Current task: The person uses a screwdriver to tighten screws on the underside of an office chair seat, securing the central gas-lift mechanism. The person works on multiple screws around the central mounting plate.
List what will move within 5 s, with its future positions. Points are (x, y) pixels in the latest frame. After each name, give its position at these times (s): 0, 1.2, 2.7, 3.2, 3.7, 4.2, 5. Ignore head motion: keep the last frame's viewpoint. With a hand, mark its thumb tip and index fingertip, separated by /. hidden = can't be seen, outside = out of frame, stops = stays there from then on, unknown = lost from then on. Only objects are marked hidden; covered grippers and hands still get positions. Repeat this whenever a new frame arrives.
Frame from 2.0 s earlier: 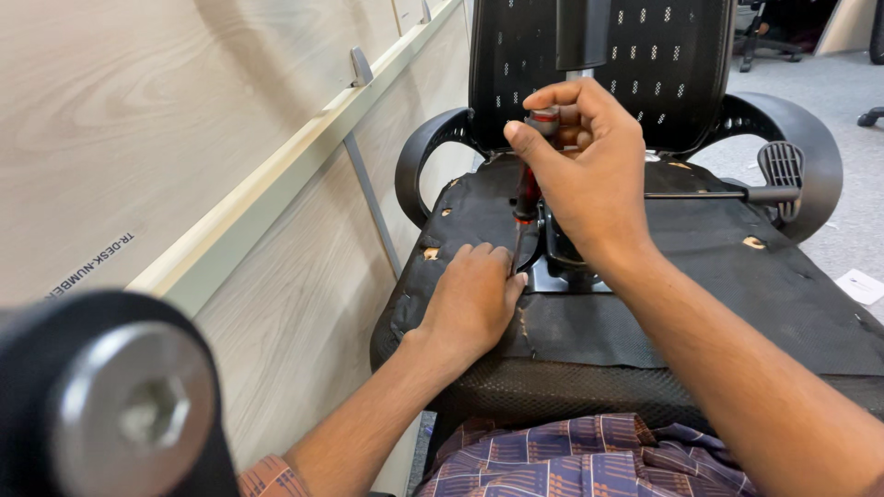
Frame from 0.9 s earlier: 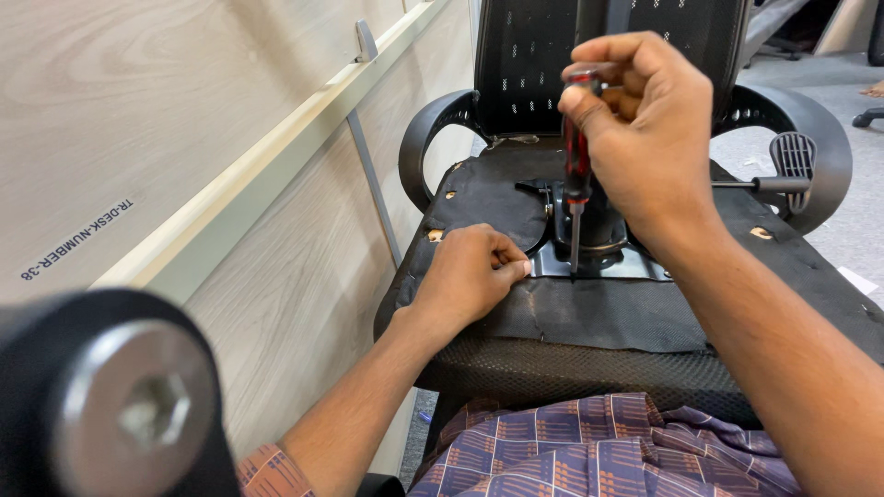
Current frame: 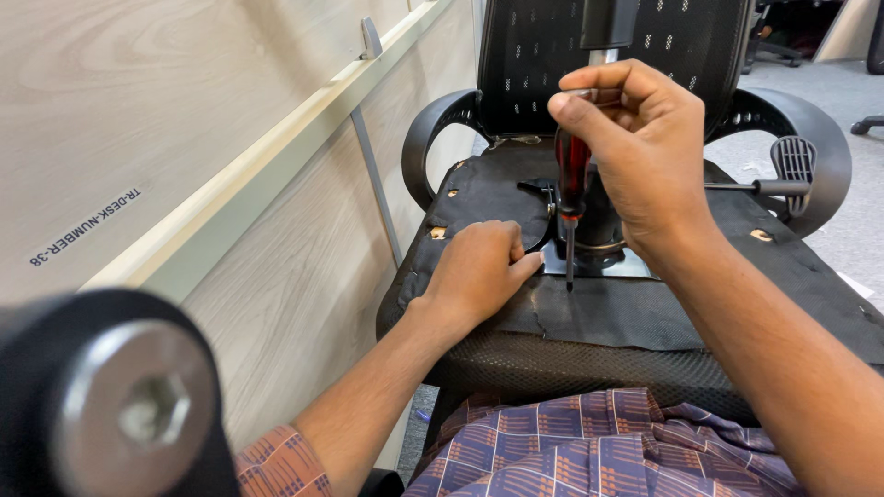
red and black screwdriver: (572, 189) (593, 191) (585, 191) (587, 183) (579, 185) (575, 181) (462, 136)
small dark screw: hidden hidden hidden hidden (428, 216) (436, 220) (451, 222)
left hand: (540, 257)/(510, 262) (539, 270)/(521, 266) (539, 231)/(506, 259) (564, 264)/(536, 265) (434, 217)/(427, 212) (439, 225)/(434, 216) (453, 228)/(449, 217)
right hand: (561, 100)/(565, 85) (591, 92)/(597, 83) (559, 105)/(584, 84) (575, 109)/(587, 73) (562, 108)/(575, 76) (570, 101)/(582, 71) (459, 76)/(471, 48)

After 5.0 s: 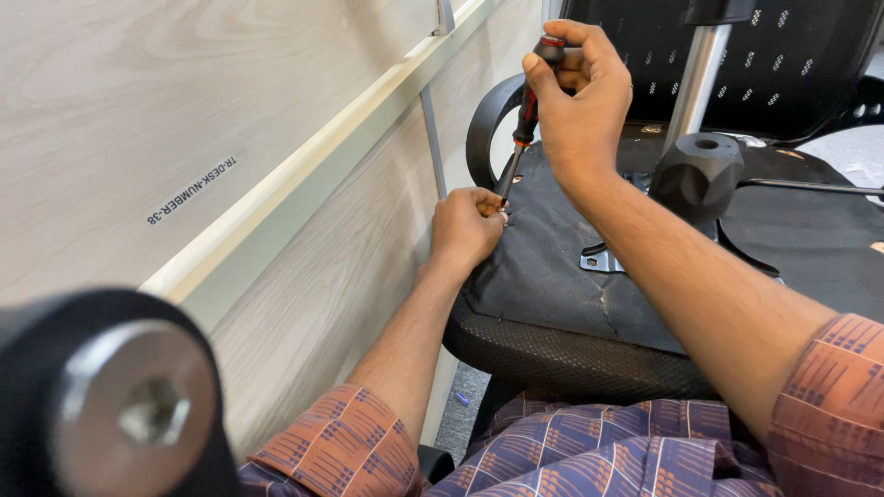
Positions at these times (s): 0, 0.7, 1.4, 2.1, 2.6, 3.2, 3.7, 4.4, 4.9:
red and black screwdriver: (526, 121) (515, 123) (518, 130) (539, 122) (582, 129) (593, 144) (597, 139) (588, 146) (585, 146)
small dark screw: (501, 211) (507, 208) (502, 214) (529, 215) (583, 232) (573, 247) stops
black mesh office chair: (684, 235) (684, 235) (684, 235) (722, 235) (761, 231) (742, 238) stops
left hand: (504, 217)/(500, 206) (509, 216)/(502, 205) (507, 221)/(499, 206) (540, 218)/(530, 217) (590, 240)/(581, 234) (577, 254)/(572, 222) (585, 245)/(579, 225) (579, 243)/(582, 224) (580, 251)/(577, 226)
right hand: (529, 58)/(545, 29) (508, 63)/(522, 42) (518, 72)/(525, 30) (521, 66)/(533, 31) (571, 71)/(572, 35) (594, 80)/(610, 33) (596, 84)/(606, 39) (569, 90)/(588, 39) (581, 90)/(592, 44)

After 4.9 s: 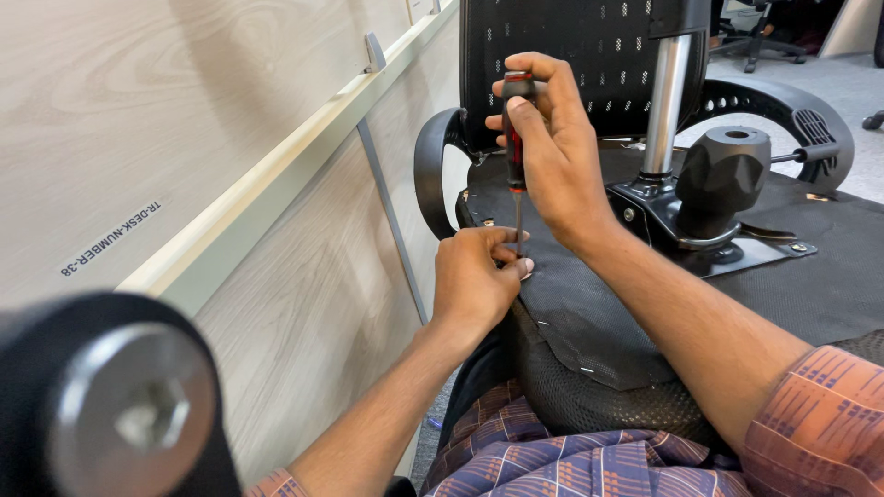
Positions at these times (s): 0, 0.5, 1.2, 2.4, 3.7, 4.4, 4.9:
right hand: (505, 110)/(509, 66) (510, 117)/(523, 68) (518, 102)/(524, 56) (517, 112)/(524, 61) (516, 124)/(535, 60) (502, 127)/(532, 67) (503, 123)/(520, 67)

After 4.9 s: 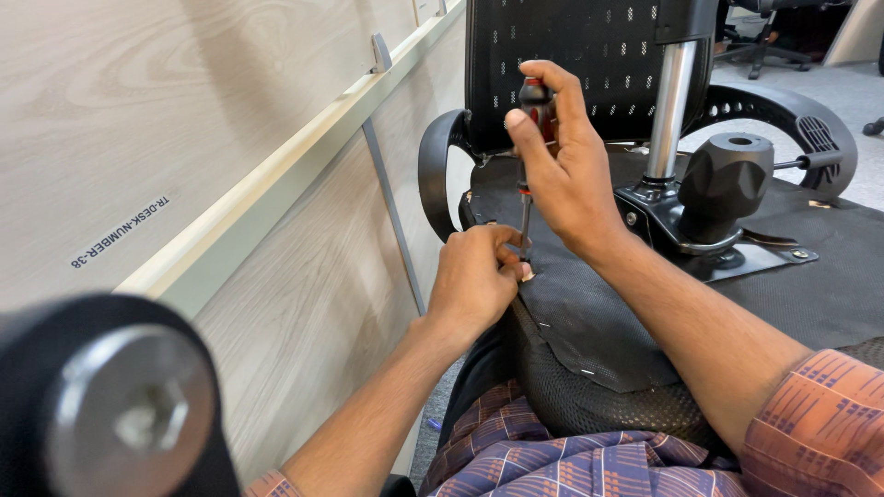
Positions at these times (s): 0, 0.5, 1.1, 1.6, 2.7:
right hand: (511, 123)/(528, 67) (522, 124)/(536, 64) (522, 126)/(547, 70) (520, 126)/(552, 71) (525, 127)/(544, 71)

